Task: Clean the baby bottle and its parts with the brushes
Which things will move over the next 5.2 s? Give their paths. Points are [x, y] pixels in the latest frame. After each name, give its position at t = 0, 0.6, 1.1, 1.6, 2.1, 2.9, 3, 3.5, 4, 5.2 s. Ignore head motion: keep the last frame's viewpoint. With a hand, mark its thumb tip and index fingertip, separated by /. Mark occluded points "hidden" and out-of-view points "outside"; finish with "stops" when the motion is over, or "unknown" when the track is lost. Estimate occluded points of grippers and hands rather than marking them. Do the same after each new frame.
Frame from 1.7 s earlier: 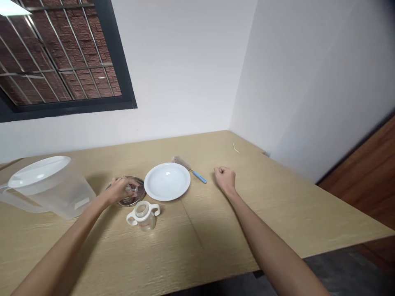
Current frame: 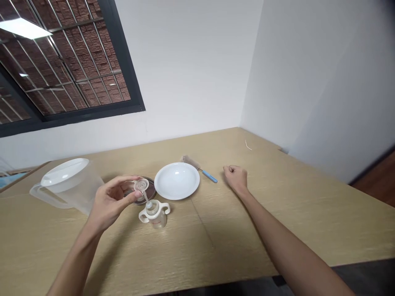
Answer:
clear straw insert with round disc: [142, 186] [152, 205] [152, 207] [148, 209] [152, 206] [154, 205] [154, 205] [154, 204] [152, 210] [157, 212]
left hand: [141, 193]/[138, 180] [151, 208]/[152, 197] [152, 209]/[153, 200] [146, 213]/[151, 202] [152, 211]/[156, 202] [130, 186]/[140, 184] [143, 198]/[147, 187] [158, 209]/[162, 199] [153, 216]/[157, 203] [153, 218]/[158, 198]
right hand: [227, 168]/[232, 175] [227, 169]/[232, 175] [227, 169]/[232, 175] [228, 169]/[234, 175] [229, 169]/[234, 176] [227, 170]/[233, 176] [227, 170]/[232, 176] [226, 170]/[232, 176] [227, 169]/[233, 176] [130, 199]/[139, 187]

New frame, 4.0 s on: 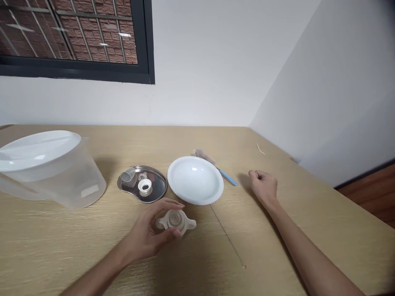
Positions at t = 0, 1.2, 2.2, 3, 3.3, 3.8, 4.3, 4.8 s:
clear straw insert with round disc: [175, 220] [182, 224] stops
white screw collar ring: [145, 187] [140, 186] [115, 176] [115, 173] [118, 174] [126, 177] [126, 178] [123, 178]
clear silicone nipple: [143, 176] hidden hidden hidden [143, 161] [130, 174] [128, 176] [124, 178]
left hand: [178, 229]/[181, 210] [182, 235]/[184, 204] [128, 175]/[120, 164] [125, 174]/[117, 162] [128, 176]/[120, 164] [137, 181]/[125, 167] [136, 182]/[125, 169] [134, 182]/[121, 172]
right hand: [252, 173]/[259, 182] [134, 194]/[144, 180] [114, 173]/[124, 160] [140, 178]/[139, 180] [141, 165]/[141, 158] [124, 186]/[131, 171] [124, 192]/[131, 167] [125, 182]/[127, 177]

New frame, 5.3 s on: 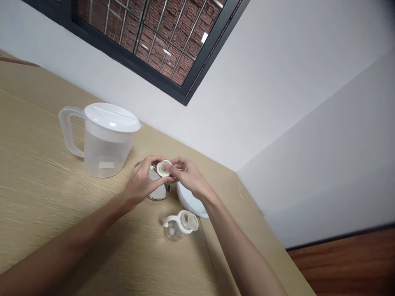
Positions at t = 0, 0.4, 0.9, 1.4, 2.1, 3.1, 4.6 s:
white screw collar ring: [164, 169] [164, 169] [165, 172] [165, 173] [168, 177] [176, 179] [193, 214]
clear silicone nipple: [165, 168] [165, 169] [166, 171] [166, 173] [169, 177] [177, 178] [197, 211]
left hand: [171, 178]/[164, 161] [171, 178]/[164, 161] [167, 178]/[165, 165] [171, 181]/[165, 164] [174, 188]/[168, 169] [183, 193]/[171, 174] [192, 239]/[189, 209]
right hand: [166, 164]/[169, 167] [164, 165]/[170, 167] [163, 173]/[169, 171] [171, 176]/[170, 171] [173, 180]/[173, 177] [186, 168]/[173, 175] [198, 225]/[187, 214]

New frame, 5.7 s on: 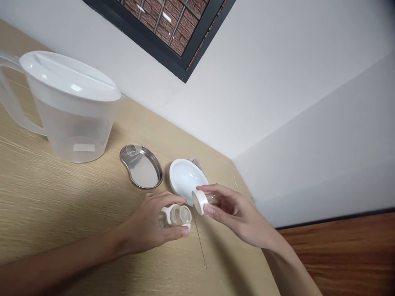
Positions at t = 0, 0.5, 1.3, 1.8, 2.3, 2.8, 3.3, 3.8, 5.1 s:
white screw collar ring: [199, 201] [212, 215] [188, 215] [188, 215] [185, 216] [183, 218] [179, 218] [181, 218] [182, 213]
clear silicone nipple: [210, 199] [223, 214] [196, 211] [192, 213] [191, 214] hidden hidden hidden [193, 207]
baby bottle with white handles: [173, 216] [174, 218] [171, 218] [171, 220] [167, 222] stops
left hand: [186, 230]/[184, 204] [188, 225]/[190, 211] [179, 227]/[182, 210] [182, 228]/[185, 214] [181, 233]/[187, 202] [178, 242]/[184, 207] [178, 239]/[182, 205] [177, 243]/[180, 206] [174, 244]/[180, 204]
right hand: [205, 207]/[197, 191] [220, 219]/[210, 204] [194, 225]/[186, 208] [197, 223]/[176, 213] [194, 224]/[172, 216] [194, 223]/[170, 226] [185, 226]/[173, 227] [167, 219]/[183, 221] [174, 238]/[171, 216]

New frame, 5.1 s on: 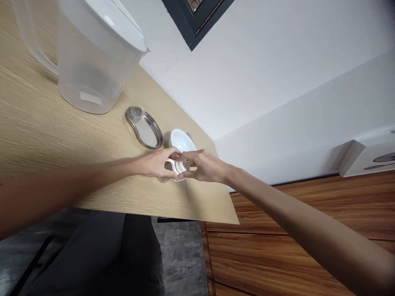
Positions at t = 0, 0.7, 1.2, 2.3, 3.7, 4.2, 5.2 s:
clear dome bottle cap: [136, 113] [136, 113] [136, 113] [136, 113] [134, 112] [130, 112] [179, 162]
left hand: [179, 179]/[183, 158] [180, 179]/[183, 153] [181, 179]/[182, 159] [178, 180]/[180, 157] [158, 117]/[152, 114] [149, 115]/[146, 106] [179, 179]/[191, 149]
right hand: [180, 176]/[177, 164] [180, 172]/[181, 159] [175, 160]/[188, 172] [180, 168]/[186, 167] [214, 181]/[211, 194] [222, 168]/[216, 179] [197, 170]/[198, 162]

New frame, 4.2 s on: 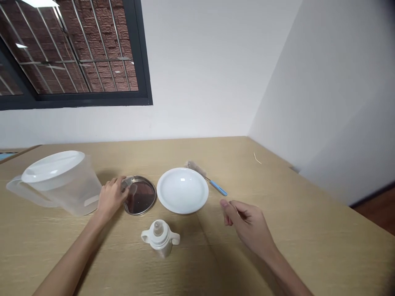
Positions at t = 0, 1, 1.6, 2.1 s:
white screw collar ring: [159, 232] [161, 231] [158, 233] [158, 240]
clear dome bottle cap: [128, 186] [164, 222] [162, 225] [161, 220]
baby bottle with white handles: [162, 243] [161, 239] [158, 239] [159, 252]
left hand: [129, 186]/[127, 179] [159, 257]/[164, 201] [158, 259]/[166, 215] [164, 267]/[161, 223]
right hand: [223, 202]/[231, 225] [159, 240]/[158, 226] [154, 248]/[153, 233] [166, 264]/[174, 216]

